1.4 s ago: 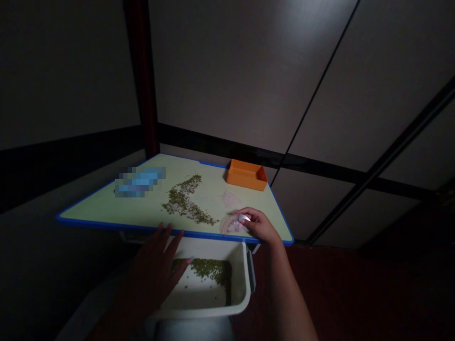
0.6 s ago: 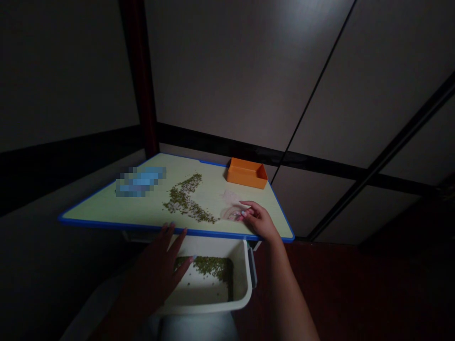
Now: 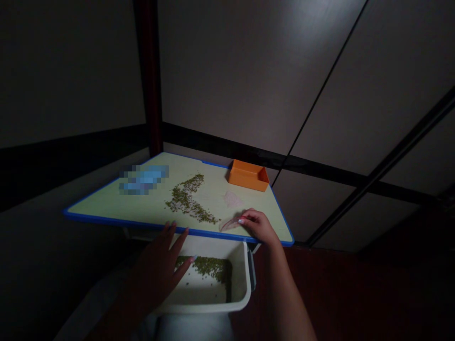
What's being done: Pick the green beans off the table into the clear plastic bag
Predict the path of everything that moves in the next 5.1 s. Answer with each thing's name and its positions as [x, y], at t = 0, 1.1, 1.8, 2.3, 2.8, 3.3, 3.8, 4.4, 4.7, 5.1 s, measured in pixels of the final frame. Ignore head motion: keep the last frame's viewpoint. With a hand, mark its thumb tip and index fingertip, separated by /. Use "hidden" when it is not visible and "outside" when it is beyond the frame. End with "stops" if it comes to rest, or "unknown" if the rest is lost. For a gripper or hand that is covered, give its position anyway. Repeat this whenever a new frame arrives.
translucent pink plastic protractor: [232, 223] [212, 219] [219, 201] [230, 205] [228, 211] stops
right hand: [238, 220]/[240, 223] [218, 218]/[221, 218] [223, 202]/[227, 206] [239, 204]/[235, 203] [235, 207]/[230, 206] [235, 206]/[232, 205] [235, 204]/[232, 206] [234, 206]/[231, 207] stops

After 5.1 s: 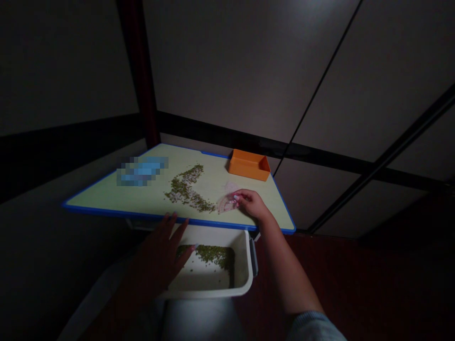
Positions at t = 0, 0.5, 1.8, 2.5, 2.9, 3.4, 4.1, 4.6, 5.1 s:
right hand: [233, 197]/[230, 197] [234, 196]/[231, 196] [232, 203]/[237, 204] [233, 205]/[238, 206] [234, 202]/[238, 204] stops

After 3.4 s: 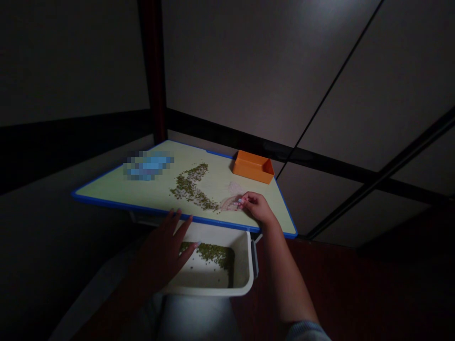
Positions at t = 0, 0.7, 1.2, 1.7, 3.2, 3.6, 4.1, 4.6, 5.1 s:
translucent pink plastic protractor: [232, 204] [232, 201] [233, 201] [232, 200] [230, 199] [235, 196] [231, 198] [232, 197] [237, 192]
right hand: [238, 202]/[242, 204] [240, 198]/[242, 202] [240, 199]/[242, 202] [239, 199]/[241, 203] [239, 199]/[240, 202] [242, 196]/[243, 200] [240, 198]/[240, 201] [240, 197]/[241, 201] [243, 193]/[245, 198]

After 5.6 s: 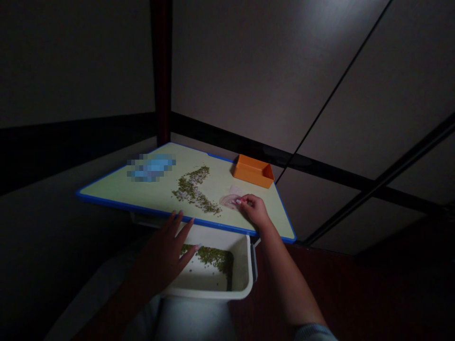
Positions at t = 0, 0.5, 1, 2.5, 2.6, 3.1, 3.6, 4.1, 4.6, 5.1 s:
translucent pink plastic protractor: [231, 202] [231, 205] [232, 206] [228, 209] stops

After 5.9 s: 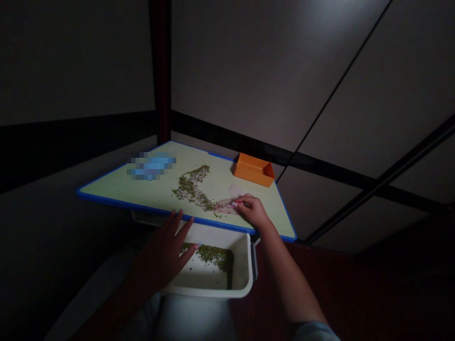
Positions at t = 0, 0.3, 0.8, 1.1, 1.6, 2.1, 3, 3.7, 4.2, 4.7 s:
translucent pink plastic protractor: [226, 207] [226, 208] [225, 211] [226, 215] stops
right hand: [235, 204]/[234, 206] [234, 205]/[232, 206] [232, 208]/[234, 210] [232, 210]/[236, 213] [231, 212]/[239, 216] stops

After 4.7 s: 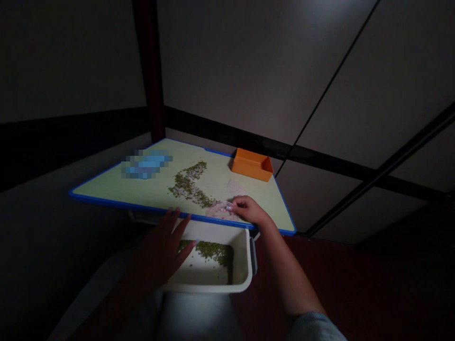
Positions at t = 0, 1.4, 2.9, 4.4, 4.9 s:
translucent pink plastic protractor: [220, 210] [231, 197] [244, 164] [228, 172] [216, 197]
right hand: [226, 209]/[237, 214] [231, 187]/[234, 189] [251, 157]/[248, 162] [235, 167]/[232, 170] [223, 196]/[225, 194]

